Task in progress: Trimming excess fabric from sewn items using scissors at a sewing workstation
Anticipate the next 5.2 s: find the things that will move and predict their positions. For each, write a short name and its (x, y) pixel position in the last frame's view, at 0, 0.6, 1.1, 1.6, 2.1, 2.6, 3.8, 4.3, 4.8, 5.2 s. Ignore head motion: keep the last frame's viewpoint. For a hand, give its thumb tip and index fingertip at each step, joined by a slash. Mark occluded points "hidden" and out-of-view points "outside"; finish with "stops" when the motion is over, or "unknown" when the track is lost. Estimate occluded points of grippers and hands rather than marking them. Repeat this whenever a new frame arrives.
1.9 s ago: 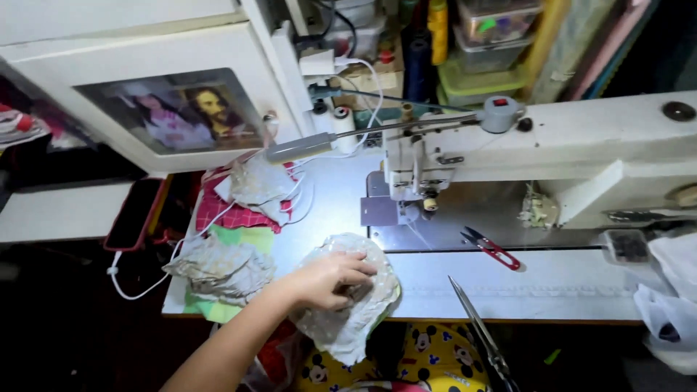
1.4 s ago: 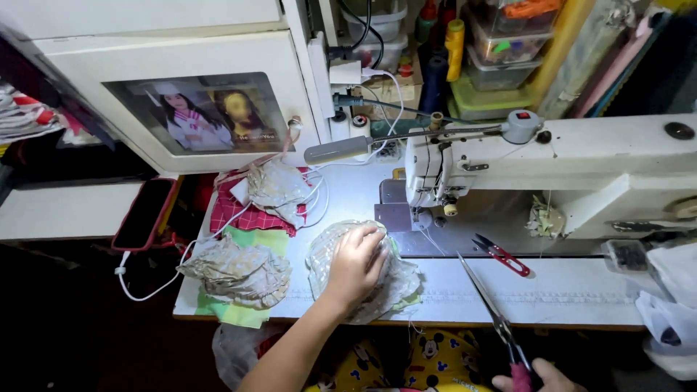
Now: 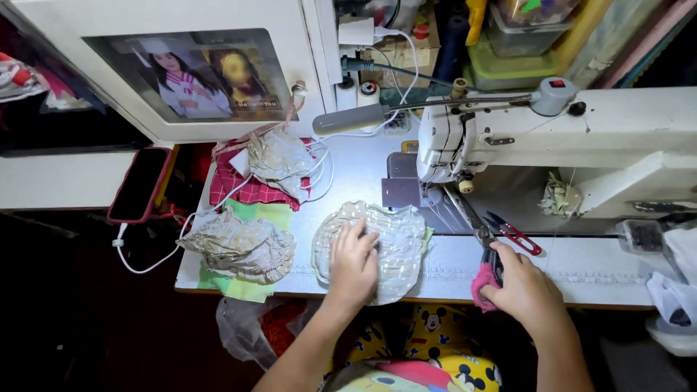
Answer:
round sewn fabric pad, beige patterned and green: (372, 253) (367, 254) (371, 258) (374, 254) (378, 253) (378, 252) (378, 268) (380, 283) (380, 272) (378, 274)
large scissors with pink and black handles: (485, 240) (487, 241) (487, 241) (488, 242) (502, 271) (514, 288) (512, 308) (492, 299) (474, 291) (460, 284)
left hand: (373, 251)/(380, 236) (409, 273)/(393, 240) (396, 285)/(397, 244) (376, 234)/(381, 223) (349, 252)/(359, 251) (349, 283)/(341, 282) (403, 244)/(398, 207) (419, 247)/(417, 236) (425, 221)/(422, 216) (424, 222)/(420, 216)
right hand: (486, 289)/(495, 245) (456, 372)/(468, 339) (440, 343)/(461, 362) (495, 300)/(499, 274) (512, 326)/(521, 313) (502, 325)/(536, 343) (511, 362)/(534, 370) unknown

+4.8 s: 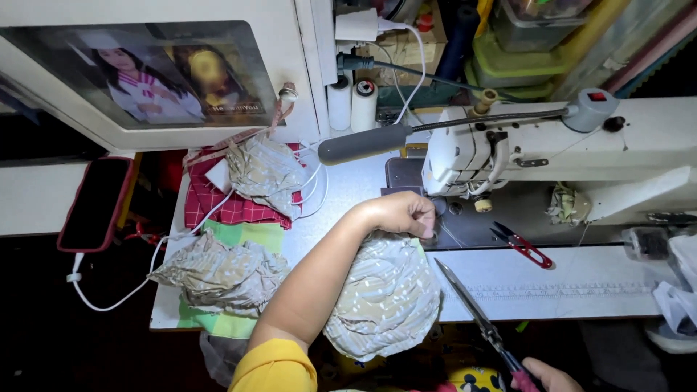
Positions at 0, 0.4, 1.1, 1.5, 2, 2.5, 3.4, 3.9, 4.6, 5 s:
round sewn fabric pad, beige patterned and green: (381, 294) (378, 296) (377, 295) (377, 295) (378, 293) (377, 291) (379, 291) (378, 307) (390, 310) (390, 310)
large scissors with pink and black handles: (486, 315) (471, 308) (459, 304) (459, 304) (456, 302) (459, 303) (464, 303) (473, 323) (486, 351) (472, 334)
left hand: (429, 238)/(425, 233) (427, 239)/(423, 233) (398, 233)/(418, 238) (398, 240)/(416, 232) (400, 229)/(417, 228) (395, 227)/(420, 237) (394, 224)/(422, 233) (397, 256)/(416, 244) (423, 303)/(421, 266) (423, 303)/(414, 261)

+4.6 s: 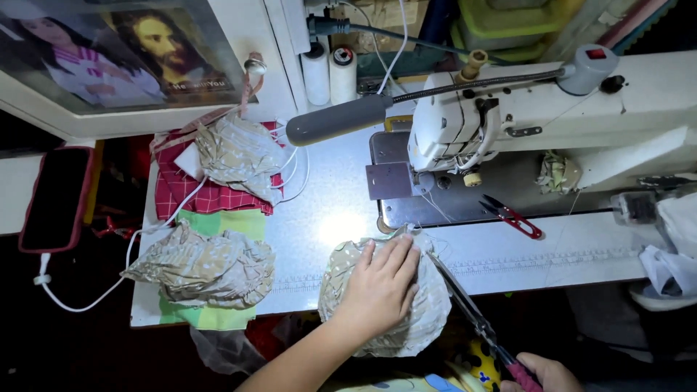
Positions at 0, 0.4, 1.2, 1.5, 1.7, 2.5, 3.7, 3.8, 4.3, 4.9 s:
round sewn fabric pad, beige patterned and green: (386, 294) (385, 294) (378, 292) (384, 292) (384, 294) (395, 296) (392, 297) (393, 298) (368, 295) (349, 304)
large scissors with pink and black handles: (484, 329) (471, 314) (477, 316) (478, 316) (475, 314) (478, 310) (488, 306) (487, 303) (503, 319) (490, 312)
left hand: (419, 285)/(416, 247) (419, 285)/(408, 243) (413, 296)/(408, 249) (402, 259)/(380, 230) (402, 250)/(383, 237) (421, 254)/(424, 226) (413, 253)/(415, 226) (398, 255)/(404, 242) (395, 324)/(406, 275) (395, 304)/(393, 298)
right hand: (494, 379)/(497, 378) (477, 366)/(495, 369) (484, 368)/(502, 373) (489, 368)/(506, 373) (483, 364)/(504, 371) (490, 367)/(497, 365) (497, 355)/(516, 359) (500, 354)/(523, 357) (531, 368)/(538, 333) (509, 363)/(527, 361)

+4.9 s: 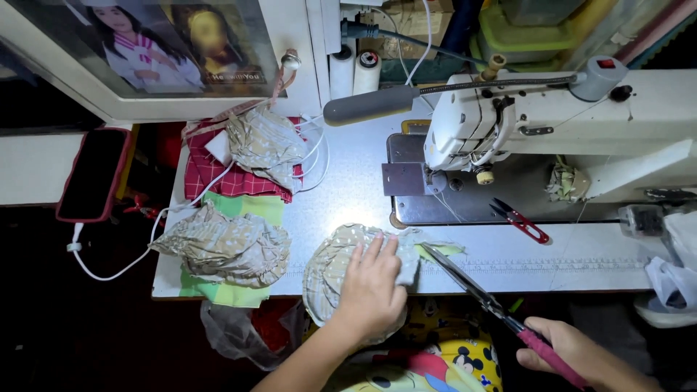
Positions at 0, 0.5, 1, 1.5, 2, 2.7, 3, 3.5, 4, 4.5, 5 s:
round sewn fabric pad, beige patterned and green: (359, 283) (352, 280) (357, 279) (358, 283) (357, 284) (371, 292) (368, 290) stops
large scissors with pink and black handles: (492, 306) (484, 325) (475, 336) (461, 309) (467, 301) (471, 300) (472, 297) (465, 284) (456, 283) (455, 281) (455, 278)
left hand: (403, 285)/(401, 281) (391, 269)/(397, 247) (398, 281)/(393, 281) (401, 298)/(399, 292) (396, 296)/(394, 291) (411, 241)/(397, 240) (409, 239)/(418, 244) (417, 237)/(413, 241) (420, 243)/(419, 246) (419, 243)/(410, 240) (417, 239)/(412, 241)
right hand: (508, 354)/(526, 354) (503, 374)/(508, 370) (506, 371)/(492, 381) (482, 352)/(491, 359) (479, 351)/(502, 348) (485, 347)/(511, 346) (488, 343)/(507, 340) (480, 330)/(489, 315) (472, 326)/(479, 310) (467, 323)/(478, 319) (469, 320)/(475, 306)

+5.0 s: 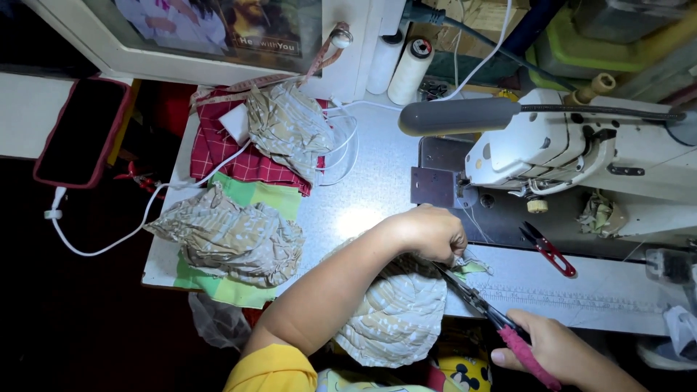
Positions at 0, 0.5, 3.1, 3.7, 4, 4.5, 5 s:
round sewn fabric pad, beige patterned and green: (388, 305) (387, 302) (436, 313) (425, 314) (411, 360) (396, 385) (405, 366)
large scissors with pink and black handles: (476, 301) (476, 293) hidden (551, 258) (542, 253) (541, 268) (541, 268)
small green and beige fabric scrap: (470, 266) (471, 263) (609, 209) stops
left hand: (446, 258)/(441, 259) (445, 253)/(443, 261) (538, 261)/(537, 243) (413, 357)/(462, 325) (385, 368)/(404, 324) (340, 355)/(380, 336) (373, 360)/(366, 324)

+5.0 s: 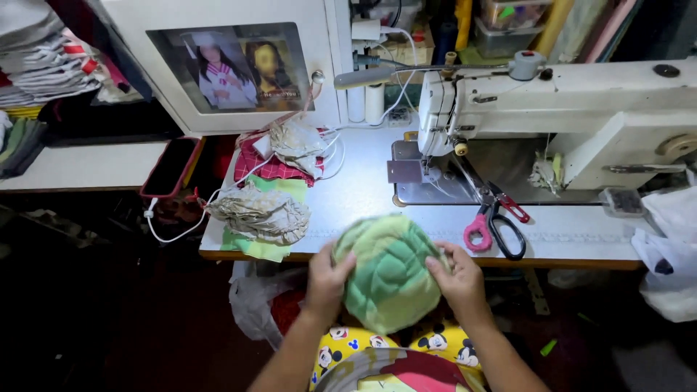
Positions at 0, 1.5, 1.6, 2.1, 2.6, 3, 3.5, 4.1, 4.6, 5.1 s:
round sewn fabric pad, beige patterned and green: (387, 272) (387, 221) stops
small red thread snips: (509, 204) (509, 204) (509, 204) (509, 204) (509, 204) (509, 204) (509, 204) (509, 204) (509, 195) (419, 254)
left hand: (355, 252)/(351, 235) (405, 238)/(405, 241) (402, 242)/(404, 245) (396, 236)/(402, 235) (384, 223)/(384, 228) (391, 250)/(392, 255) (376, 230)/(380, 234) (372, 265)/(373, 267) (377, 284)/(380, 283) (379, 272)/(378, 274)
right hand: (426, 261)/(432, 246) (425, 309)/(433, 287) (424, 310)/(433, 288) (430, 311)/(438, 292) (432, 311)/(439, 293) (433, 312)/(440, 293) (433, 312)/(441, 295) (499, 227)/(493, 209) (519, 207)/(510, 189) (407, 260)/(408, 242)

